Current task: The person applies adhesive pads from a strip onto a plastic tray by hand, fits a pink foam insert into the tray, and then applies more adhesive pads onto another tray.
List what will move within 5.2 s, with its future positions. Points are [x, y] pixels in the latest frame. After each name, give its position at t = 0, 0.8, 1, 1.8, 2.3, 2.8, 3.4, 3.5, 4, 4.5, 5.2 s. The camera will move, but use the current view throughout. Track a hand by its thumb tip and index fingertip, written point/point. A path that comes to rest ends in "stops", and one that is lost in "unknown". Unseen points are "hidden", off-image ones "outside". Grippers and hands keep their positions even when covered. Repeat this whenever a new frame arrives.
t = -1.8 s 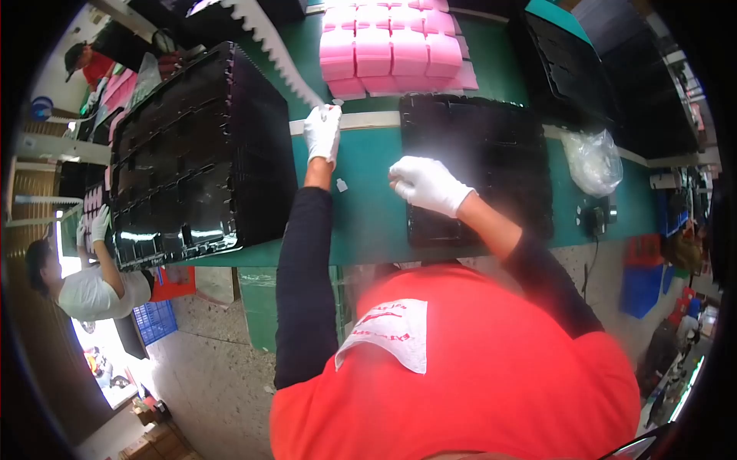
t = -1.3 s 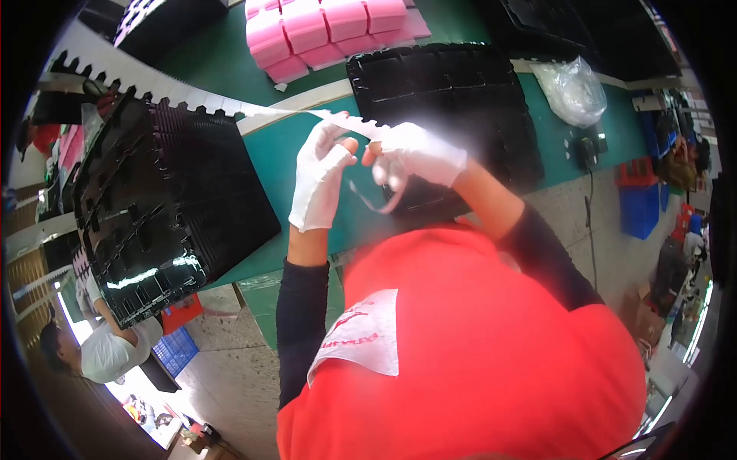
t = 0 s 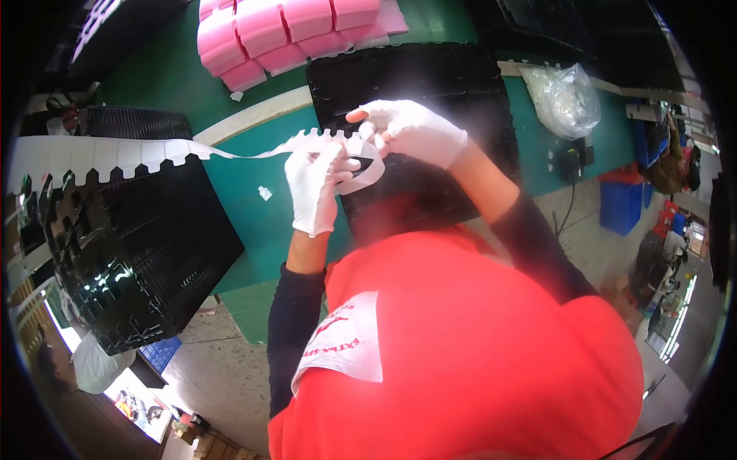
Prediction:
white notched adhesive pad strip: [207, 151] [244, 107] [245, 101] [202, 130] [199, 128] [236, 96] [271, 87] [268, 91] [248, 96] [233, 101] [230, 97]
left hand: [339, 145]/[342, 142] [348, 139]/[350, 144] [348, 136]/[349, 142] [331, 130]/[324, 122] [324, 122]/[323, 118] [317, 129]/[324, 133] [314, 154]/[318, 160] [313, 158]/[316, 163] [311, 174]/[315, 181] [315, 173]/[319, 180] [308, 173]/[312, 172]
right hand: [384, 140]/[354, 123] [376, 126]/[367, 135] [365, 148]/[366, 146] [342, 76]/[353, 75] [342, 70]/[351, 69] [340, 78]/[352, 69] [338, 76]/[347, 69] [339, 75]/[347, 66] [332, 97]/[338, 94] [344, 69]/[353, 69] [342, 91]/[346, 92]

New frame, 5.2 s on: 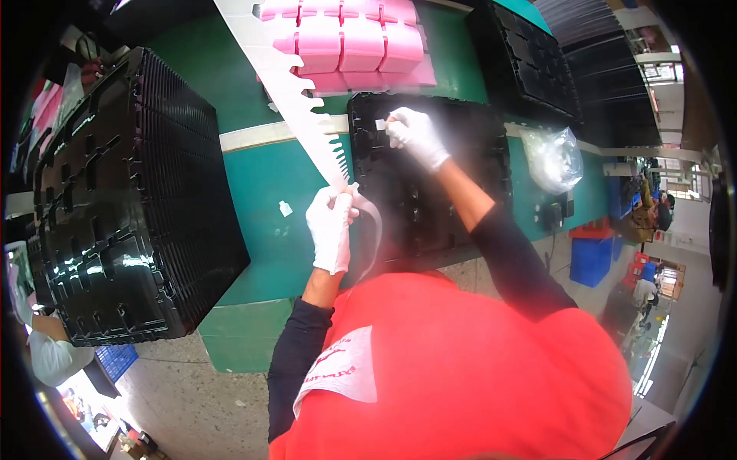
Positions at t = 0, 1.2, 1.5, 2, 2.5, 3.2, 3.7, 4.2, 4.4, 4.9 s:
white notched adhesive pad strip: [290, 101] [351, 57] [387, 69] [400, 75] [342, 35] [326, 107] [350, 124] [340, 124] [342, 124] [350, 124]
small white adhesive pad: hidden hidden hidden hidden hidden [504, 131] [491, 124] [482, 119] stops
left hand: [349, 192]/[351, 193] [479, 137]/[476, 139] [493, 134]/[490, 137] [507, 131]/[503, 135] [473, 120]/[476, 123] [450, 138]/[453, 151] [449, 147]/[444, 150] [439, 147]/[441, 153] [440, 148]/[444, 157] [446, 153]/[452, 163]
right hand: [385, 126]/[386, 128] [523, 155]/[519, 159] [519, 134]/[507, 131] [505, 139]/[498, 139] [503, 136]/[505, 130] [509, 131]/[506, 134] [497, 121]/[494, 123] [483, 117]/[487, 120] stops

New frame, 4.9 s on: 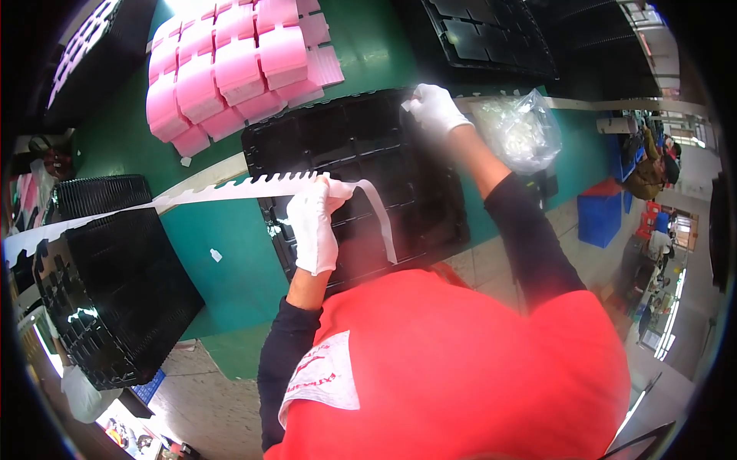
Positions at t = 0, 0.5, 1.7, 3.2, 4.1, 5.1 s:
white notched adhesive pad strip: [207, 194] [199, 204] [235, 154] [171, 186] [105, 179] [191, 232]
small white adhesive pad: [407, 106] hidden [408, 111] [432, 126] hidden hidden
left hand: [326, 183]/[342, 188] [330, 204]/[344, 211] [396, 162]/[399, 154] [345, 236]/[341, 223] [167, 175]/[169, 174] [224, 310]/[228, 280]
right hand: [406, 102]/[417, 107] [402, 118]/[401, 115] [407, 112]/[418, 111] [437, 131]/[436, 132] [229, 238]/[223, 202] [242, 319]/[237, 320]

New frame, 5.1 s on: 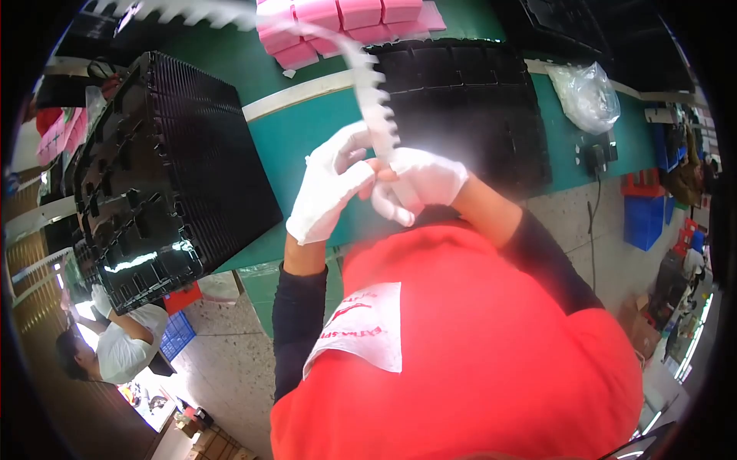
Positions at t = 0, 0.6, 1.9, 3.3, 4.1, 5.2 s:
white notched adhesive pad strip: [359, 63] [313, 124] [306, 148] [385, 136] [333, 172] [349, 135]
left hand: [368, 155]/[375, 129] [372, 174]/[369, 182] [412, 195]/[414, 195] [429, 210]/[431, 199] [407, 226]/[408, 219] [428, 196]/[443, 202]
right hand: [383, 173]/[362, 189] [419, 218]/[414, 222] [438, 203]/[438, 200] [430, 178]/[424, 173] [427, 195]/[425, 190] [459, 209]/[458, 210]

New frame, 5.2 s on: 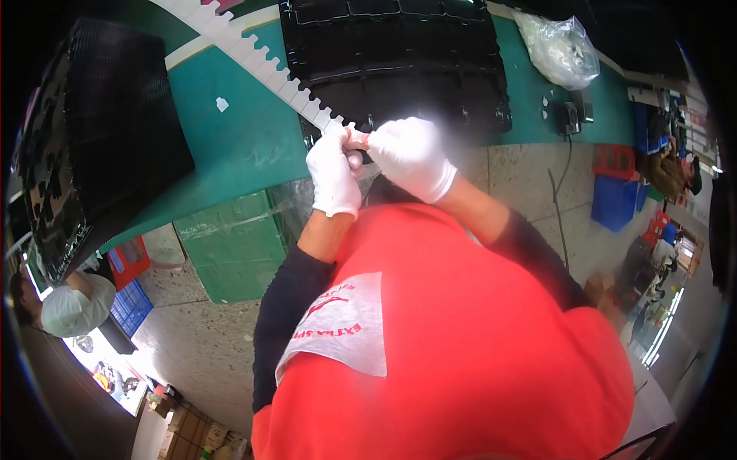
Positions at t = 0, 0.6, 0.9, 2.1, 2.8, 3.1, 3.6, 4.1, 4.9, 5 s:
white notched adhesive pad strip: [265, 71] [125, 16] stops
small white adhesive pad: hidden [476, 103] [477, 101] [481, 98] [477, 102] [475, 101] [507, 99] hidden hidden hidden
left hand: [340, 129]/[359, 136] [392, 173]/[373, 178] [476, 139]/[479, 112] [479, 138]/[478, 100] [451, 148]/[461, 120] [440, 149]/[455, 125] [424, 151]/[440, 130] [460, 84]/[464, 66] outside outside
right hand: [378, 143]/[374, 144] [479, 100]/[480, 102] [480, 99]/[481, 100] [488, 97]/[483, 101] [512, 98]/[508, 104] [478, 99]/[482, 101] [513, 102]/[511, 107] [579, 50]/[574, 45] [579, 32]/[577, 30] outside

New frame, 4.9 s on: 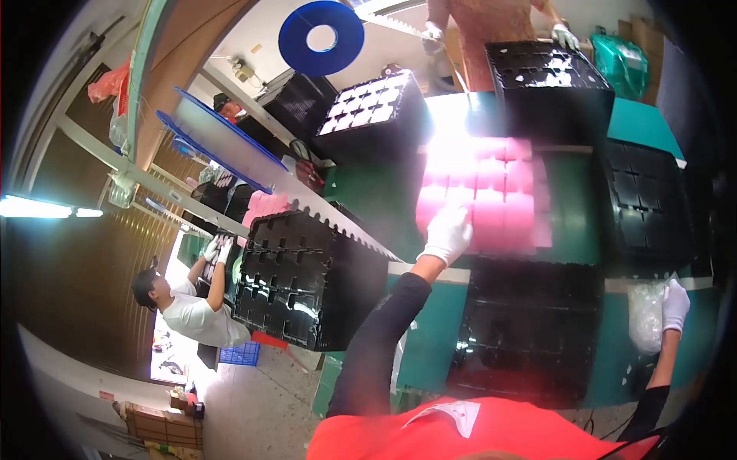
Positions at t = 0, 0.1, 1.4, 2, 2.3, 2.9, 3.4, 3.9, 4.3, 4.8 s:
pink foam insert sheet: [477, 178] [475, 177] [480, 186] [537, 265] [530, 310] [526, 322] stops
left hand: [467, 223]/[465, 211] [459, 210]/[464, 199] [444, 204]/[438, 187] [475, 299]/[482, 287] [474, 354]/[484, 344] [459, 358]/[454, 344] [470, 359]/[470, 355] [469, 356]/[470, 355] [470, 369]/[466, 365] [466, 370]/[461, 366]
right hand: [672, 289]/[672, 287] [655, 275]/[649, 255] [513, 173]/[515, 171] [586, 318]/[582, 314] [577, 368]/[576, 363] [579, 371]/[584, 359] [577, 365]/[576, 368] [582, 363]/[579, 367] [577, 375]/[581, 371] [574, 379]/[576, 379]

